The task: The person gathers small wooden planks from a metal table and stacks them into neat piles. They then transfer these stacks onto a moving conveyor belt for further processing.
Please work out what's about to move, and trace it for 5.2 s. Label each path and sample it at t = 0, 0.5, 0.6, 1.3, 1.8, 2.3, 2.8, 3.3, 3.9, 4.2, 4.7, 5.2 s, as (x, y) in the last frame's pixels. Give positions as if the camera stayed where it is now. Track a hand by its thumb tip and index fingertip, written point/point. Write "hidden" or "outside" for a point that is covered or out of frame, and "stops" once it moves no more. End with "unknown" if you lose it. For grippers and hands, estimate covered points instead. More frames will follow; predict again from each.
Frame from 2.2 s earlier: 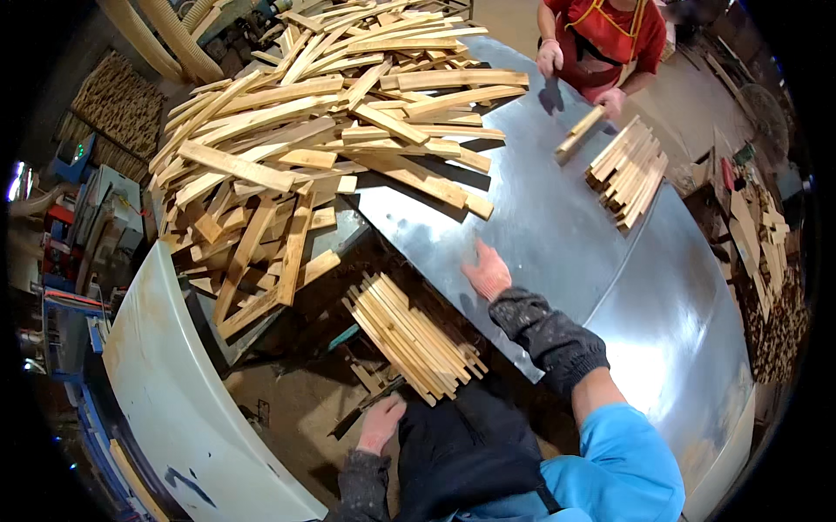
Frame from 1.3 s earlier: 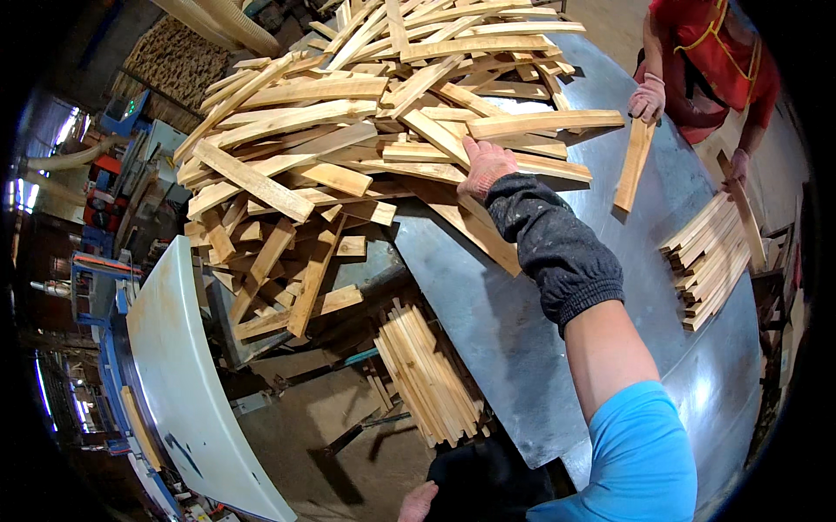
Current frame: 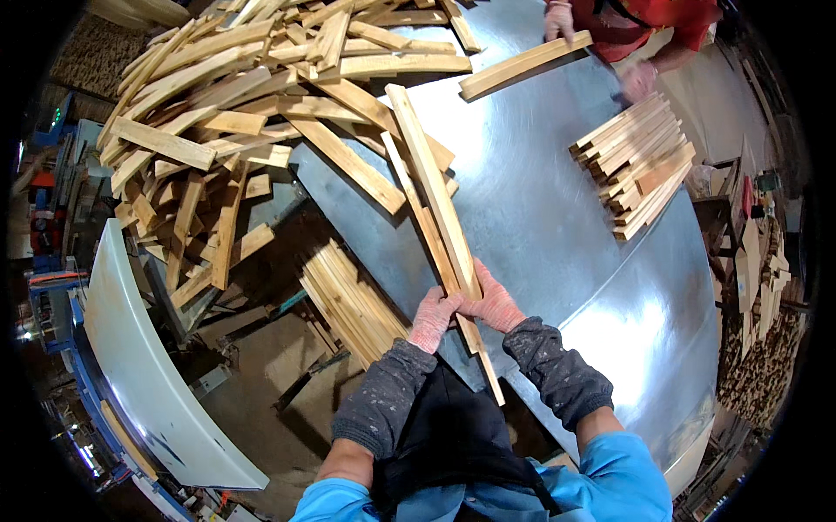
bunch of wooden planks: (440, 228) (466, 278) (465, 285) (459, 315) (483, 329) (467, 297) (474, 297) (469, 287) (429, 314) (396, 321) (379, 315) (401, 277)
pale wooden plank: (347, 162) (347, 162) (347, 162) (347, 162) (347, 162) (347, 162) (347, 162) (347, 162) (339, 149) (342, 150) (370, 187) (417, 248)
left hand: (461, 293)/(459, 295) (465, 316)/(458, 319) (465, 325)/(458, 328) (464, 372)/(467, 362) (487, 367)/(482, 355) (467, 345)/(455, 337) (480, 360)/(461, 330) (481, 331)/(457, 301) (444, 351)/(433, 329) (411, 371)/(411, 342) (388, 342)/(394, 317) (435, 294)/(413, 287)
right hand: (456, 302)/(476, 257) (501, 362)/(492, 346) (502, 370)/(492, 353) (494, 389)/(480, 368) (480, 417)/(485, 386) (452, 381)/(463, 344) (471, 383)/(470, 350) (487, 351)/(496, 341) (383, 207)/(389, 167) (369, 193)/(384, 167) (430, 240)/(426, 222) (466, 339)/(469, 308)

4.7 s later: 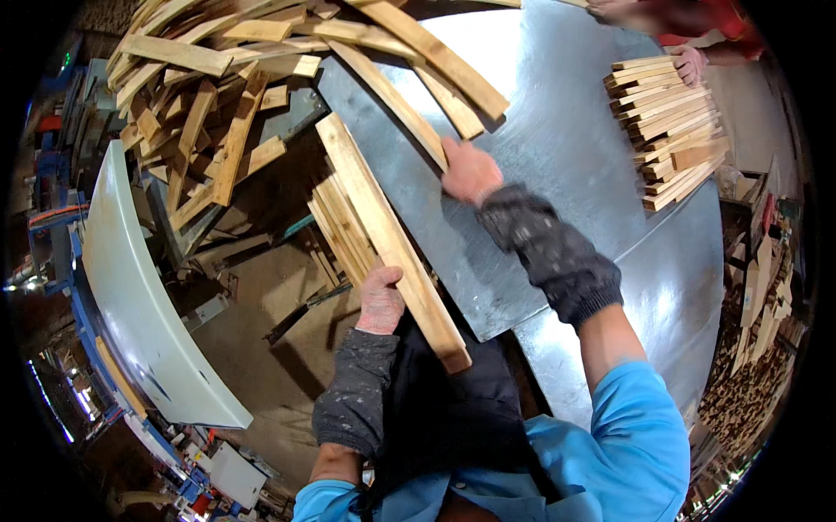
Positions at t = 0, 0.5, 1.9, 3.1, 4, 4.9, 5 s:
bunch of wooden planks: (389, 241) (418, 204) (421, 201) (423, 199) (425, 196) (421, 184) (422, 187)
pale wooden plank: (396, 104) (438, 176) (454, 195) (453, 202) stops
knotted wooden plank: (444, 95) (444, 95) (444, 95) (460, 163) (463, 190) stops
long tan wooden plank: (438, 55) (438, 55) (438, 55) (438, 55) (480, 166) (473, 187) (473, 187)
left hand: (395, 272)/(404, 247) (452, 226)/(428, 217) (474, 231)/(405, 213) (471, 231)/(404, 208) (471, 234)/(409, 207) (477, 235)/(409, 214) (476, 238)/(410, 214)
right hand: (453, 169)/(450, 150) (478, 281)/(484, 249) (489, 285)/(490, 255) (497, 267)/(500, 243) (503, 230)/(498, 211) (443, 35)/(439, 20) (443, 22)/(439, 9)

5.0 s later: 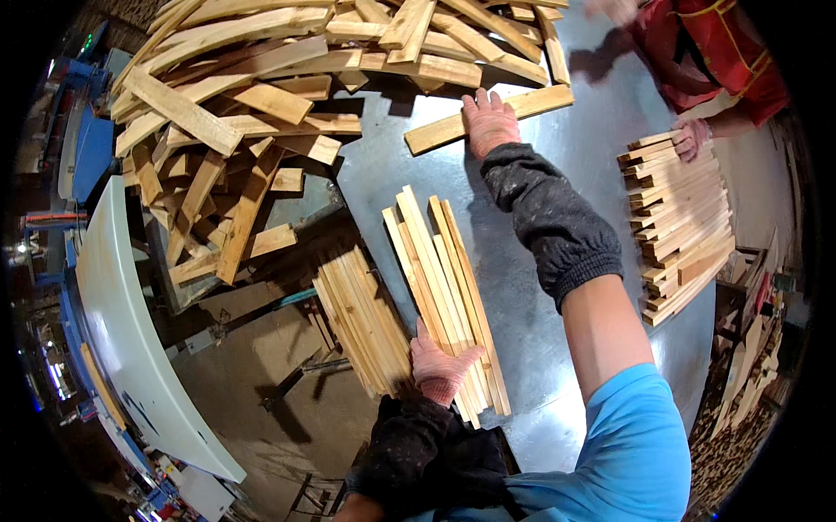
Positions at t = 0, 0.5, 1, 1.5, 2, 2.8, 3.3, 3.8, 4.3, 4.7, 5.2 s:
bunch of wooden planks: (432, 300) (433, 306) (436, 318) (438, 319) (437, 317) (447, 315) stops
shorter pale wooden plank: (489, 116) (503, 255) (487, 312) (486, 309) (495, 321) (358, 467) (298, 473) (347, 512) outside outside outside
left hand: (479, 350)/(417, 319) (478, 349)/(415, 319) (449, 336)/(429, 305) (448, 330)/(423, 304) (446, 334)/(425, 308) (362, 418)/(385, 391) (312, 434)/(338, 418) (352, 451)/(381, 446) (437, 465)/(454, 469) (467, 483)/(475, 488) (458, 497)/(464, 497)
right hand: (472, 115)/(469, 97) (493, 246)/(498, 237) (500, 295)/(493, 284) (484, 305)/(485, 290) (494, 314)/(494, 297) (411, 457)/(419, 414) (372, 492)/(383, 459) outside/(404, 491) outside/(441, 516) outside/(441, 521) outside/(408, 515)

